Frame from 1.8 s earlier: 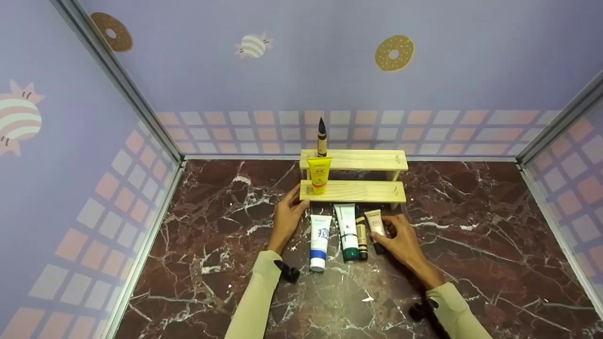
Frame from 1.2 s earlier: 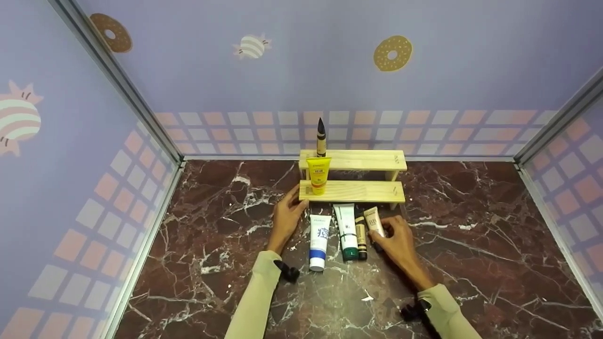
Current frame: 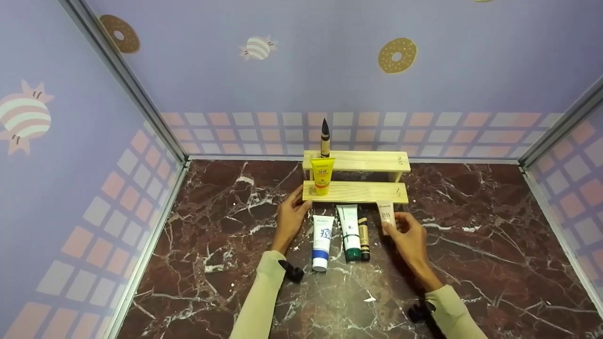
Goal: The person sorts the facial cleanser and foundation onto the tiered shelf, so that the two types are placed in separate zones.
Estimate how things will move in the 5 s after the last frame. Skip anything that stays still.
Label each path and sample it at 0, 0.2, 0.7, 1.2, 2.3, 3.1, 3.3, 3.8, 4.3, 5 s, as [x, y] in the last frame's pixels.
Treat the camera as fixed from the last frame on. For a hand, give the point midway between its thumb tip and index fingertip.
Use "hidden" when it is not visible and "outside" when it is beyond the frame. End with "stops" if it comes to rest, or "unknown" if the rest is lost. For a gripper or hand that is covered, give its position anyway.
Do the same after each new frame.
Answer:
beige BB cream tube: [387, 218] [388, 217] [393, 211] [395, 207] [399, 191] [393, 180] [391, 177] [386, 166] [382, 162] [374, 155]
right hand: [384, 217] [387, 215] [390, 210] [392, 205] [396, 189] [391, 178] [388, 174] [382, 163] [377, 160] [370, 152]

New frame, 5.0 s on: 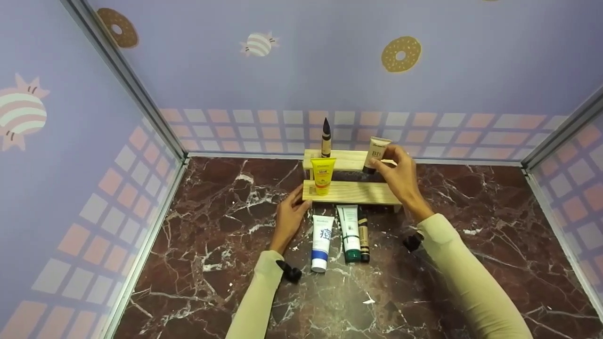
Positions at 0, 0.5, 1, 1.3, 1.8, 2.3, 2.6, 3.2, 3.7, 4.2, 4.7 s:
beige BB cream tube: [375, 155] [364, 152] [361, 149] stops
right hand: [372, 152] [361, 149] [357, 146] [357, 145] [365, 148] [378, 160] [384, 166] [384, 178] [380, 191] [375, 204] [368, 217]

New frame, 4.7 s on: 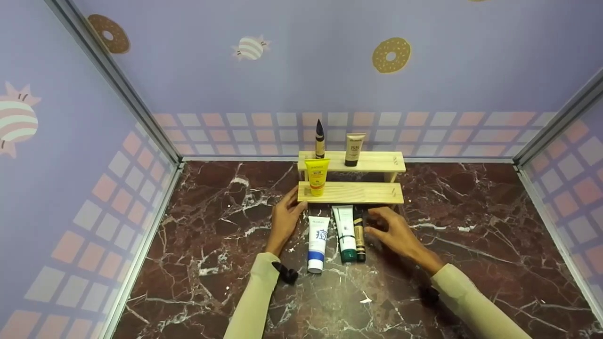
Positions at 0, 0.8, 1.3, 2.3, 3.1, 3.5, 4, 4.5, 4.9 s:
slim black and tan foundation tube: [359, 236] [359, 236] [359, 236] [362, 236] [366, 236] [370, 227] [377, 216] [383, 205] [388, 201]
right hand: [363, 216] [358, 224] [355, 221] [358, 223] [362, 221] [367, 215] [376, 206] [380, 198] [386, 193]

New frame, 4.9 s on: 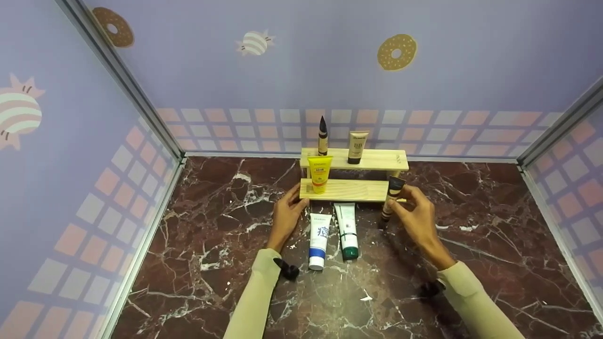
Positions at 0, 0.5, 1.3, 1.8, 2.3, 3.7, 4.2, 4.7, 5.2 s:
slim black and tan foundation tube: [390, 200] [394, 193] [396, 188] [397, 181] [399, 173] [404, 151] [400, 147] [398, 142] [396, 142]
right hand: [389, 192] [392, 188] [395, 183] [395, 175] [398, 167] [403, 147] [400, 142] [397, 137] [393, 138]

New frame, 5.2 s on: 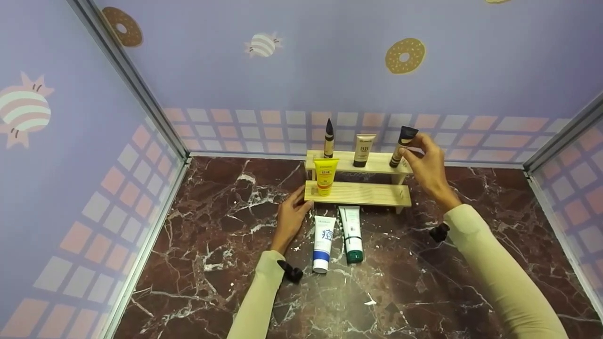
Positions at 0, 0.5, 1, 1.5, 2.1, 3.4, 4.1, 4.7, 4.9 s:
right hand: [400, 142] [402, 144] [408, 157] [401, 181] [391, 199] [354, 223] [349, 221] [346, 226] [345, 228]

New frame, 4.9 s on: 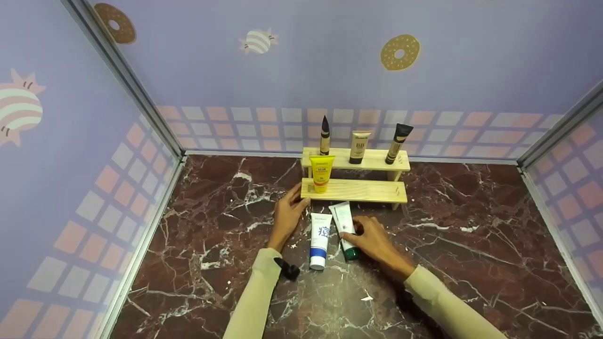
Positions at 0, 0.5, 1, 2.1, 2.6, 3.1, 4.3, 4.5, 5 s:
white cleanser tube with green cap: [346, 230] [348, 233] [352, 227] [366, 213] [367, 201] [366, 191] [364, 175] stops
right hand: [341, 225] [345, 229] [351, 225] [363, 210] [365, 200] [363, 188] [362, 173] stops

